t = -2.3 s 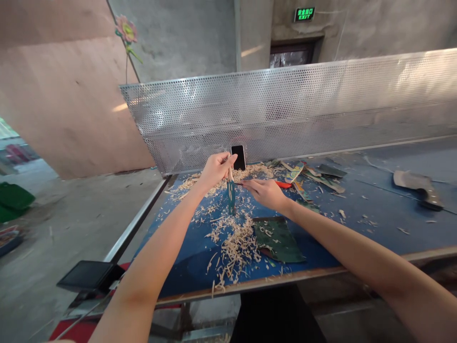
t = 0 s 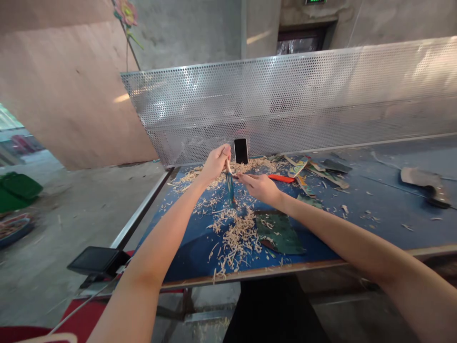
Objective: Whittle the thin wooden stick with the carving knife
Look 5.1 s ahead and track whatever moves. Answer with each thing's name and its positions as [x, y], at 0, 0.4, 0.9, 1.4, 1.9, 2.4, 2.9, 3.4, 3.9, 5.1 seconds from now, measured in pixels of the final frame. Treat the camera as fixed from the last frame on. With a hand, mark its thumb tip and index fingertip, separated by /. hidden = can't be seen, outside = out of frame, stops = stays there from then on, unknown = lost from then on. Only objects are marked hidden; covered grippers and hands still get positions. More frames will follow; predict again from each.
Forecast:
thin wooden stick with teal paint: [229, 178] [227, 180] [229, 179] [228, 180] [228, 180] [227, 181] [229, 177] [238, 172] [238, 178] [241, 181]
small carving knife: [239, 177] [241, 179] [241, 176] [240, 188] [238, 182] [238, 183] [257, 171] [254, 173] [248, 185] [261, 171]
left hand: [232, 145]/[228, 158] [227, 145]/[224, 157] [230, 145]/[231, 158] [229, 145]/[225, 157] [229, 145]/[225, 158] [224, 144]/[222, 157] [236, 157]/[230, 171] [246, 176]/[238, 186] [246, 180]/[241, 184] [251, 186]/[243, 191]
right hand: [245, 183]/[235, 177] [246, 182]/[239, 181] [243, 181]/[235, 175] [243, 189]/[236, 188] [243, 186]/[235, 183] [242, 187]/[236, 184] [254, 171]/[254, 176] [251, 174]/[251, 177] [245, 184]/[246, 187] [256, 171]/[256, 176]

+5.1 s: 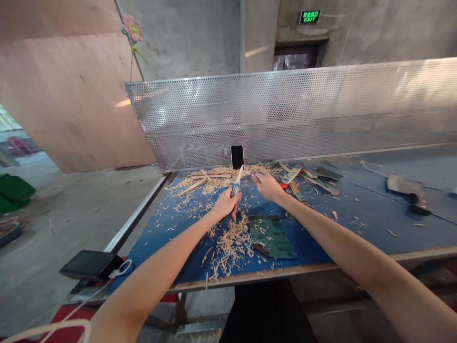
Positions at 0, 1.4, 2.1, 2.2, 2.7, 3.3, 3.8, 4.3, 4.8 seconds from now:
thin wooden stick with teal paint: [236, 187] [231, 182] [220, 196] stops
small carving knife: [256, 177] [262, 173] [245, 193] [246, 191] [241, 195] [238, 198] [237, 200] stops
left hand: [246, 192]/[238, 196] [213, 175]/[219, 178] [213, 169]/[217, 168] [214, 171]/[219, 168] [215, 171]/[216, 169] [215, 170]/[214, 170] [218, 171]/[217, 169] [218, 171]/[214, 172] [218, 171]/[213, 172]
right hand: [251, 177]/[251, 182] [253, 172]/[259, 177] [237, 196]/[241, 195] [238, 194]/[241, 194] [238, 197]/[236, 198] [237, 200]/[233, 201] [237, 201]/[232, 201] [237, 203]/[231, 204] [238, 200]/[233, 204]

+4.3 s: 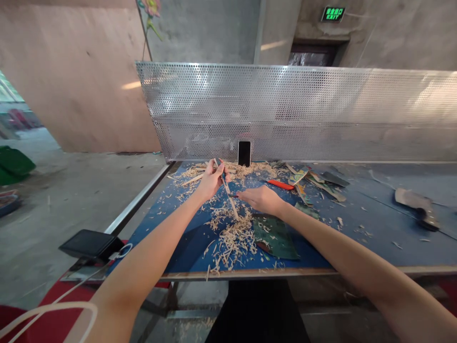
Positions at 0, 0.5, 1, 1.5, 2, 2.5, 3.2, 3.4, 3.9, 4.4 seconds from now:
small carving knife: [239, 196] [242, 198] [239, 197] [240, 196] [240, 200] [243, 208] [240, 195] [238, 196] [240, 192] [242, 193]
left hand: [227, 163]/[222, 164] [226, 164]/[221, 164] [228, 165]/[219, 162] [227, 165]/[217, 161] [225, 166]/[214, 166] [224, 166]/[215, 166] [230, 165]/[227, 170] [229, 165]/[227, 170] [234, 165]/[229, 170] [237, 169]/[231, 167]
right hand: [242, 198]/[235, 199] [243, 196]/[238, 199] [241, 198]/[235, 199] [239, 198]/[234, 198] [240, 202]/[235, 202] [243, 208]/[241, 214] [241, 198]/[237, 198] [241, 199]/[235, 200] [240, 195]/[236, 193] [242, 195]/[242, 198]

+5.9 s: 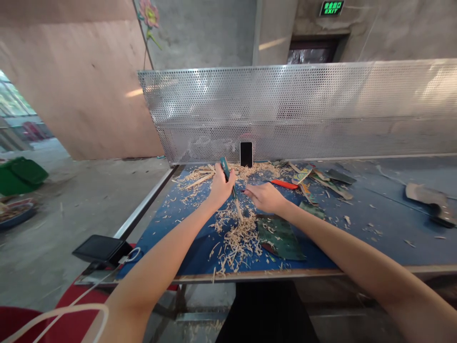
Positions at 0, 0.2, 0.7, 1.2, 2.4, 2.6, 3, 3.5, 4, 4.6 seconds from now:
thin wooden stick with teal paint: [233, 190] [233, 189] [233, 189] [235, 189] [235, 191] [234, 192] [234, 192] [236, 190] [236, 190] [251, 189]
small carving knife: [247, 191] [244, 193] [245, 194] [246, 194] [244, 194] [244, 201] [245, 196] [245, 194] [247, 195] [262, 178]
left hand: [236, 170]/[227, 170] [238, 171]/[228, 171] [238, 169]/[229, 170] [238, 169]/[232, 168] [234, 167]/[234, 169] [233, 168]/[234, 170] [235, 169]/[234, 170] [238, 169]/[237, 168] [242, 178]/[238, 175] [260, 204]/[252, 194]
right hand: [246, 192]/[248, 197] [244, 194]/[246, 197] [244, 195]/[247, 199] [247, 195]/[249, 199] [243, 201]/[245, 205] [244, 204]/[247, 208] [243, 198]/[246, 201] [242, 196]/[243, 198] [244, 195]/[247, 199] [253, 178]/[255, 180]

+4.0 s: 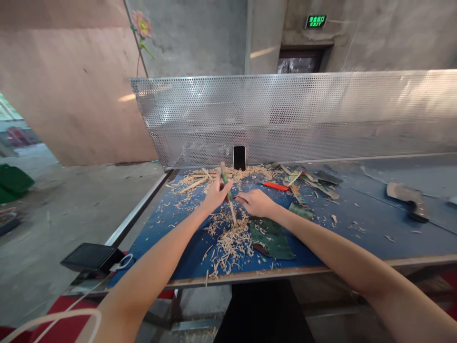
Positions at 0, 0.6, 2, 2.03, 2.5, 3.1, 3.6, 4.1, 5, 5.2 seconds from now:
thin wooden stick with teal paint: [229, 193] [244, 192] [240, 178] stops
small carving knife: [241, 198] [253, 181] [245, 188] [245, 188] [245, 187] [247, 187] [248, 185] [249, 184] [244, 189] [244, 188]
left hand: [235, 181]/[231, 179] [253, 206]/[245, 197] [241, 185]/[237, 194] [241, 185]/[237, 194] [242, 187]/[237, 195] [242, 190]/[237, 198] [242, 191]/[237, 199] [241, 191]/[237, 198] [238, 188]/[235, 196] [239, 187]/[235, 196]
right hand: [238, 198]/[240, 202] [245, 181]/[247, 183] [243, 190]/[242, 193] [243, 190]/[242, 193] [242, 190]/[242, 194] [243, 188]/[244, 194] [244, 186]/[249, 193] [245, 186]/[247, 193] [242, 191]/[241, 196] [243, 190]/[243, 194]

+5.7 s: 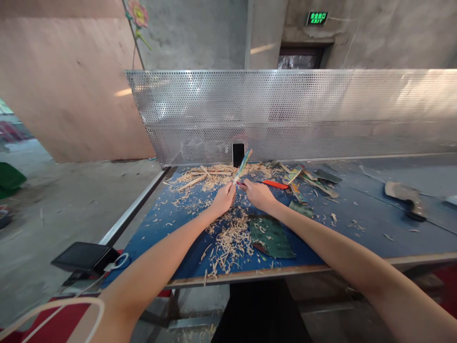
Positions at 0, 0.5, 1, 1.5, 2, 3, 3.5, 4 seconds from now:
thin wooden stick with teal paint: [238, 175] [246, 180] [242, 176] [241, 178] [241, 178] [241, 175] [240, 174] [235, 175]
small carving knife: [242, 184] [266, 170] [255, 174] [242, 185] [254, 174] [245, 181] [245, 181] hidden
left hand: [239, 182]/[234, 193] [243, 190]/[238, 200] [240, 187]/[236, 194] [238, 189]/[236, 193] [236, 189]/[234, 193] [238, 186]/[236, 190] stops
right hand: [242, 187]/[244, 188] [263, 169]/[261, 172] [255, 173]/[252, 180] [243, 187]/[243, 194] [255, 175]/[253, 182] [245, 184]/[248, 186] [246, 183]/[248, 186] unknown

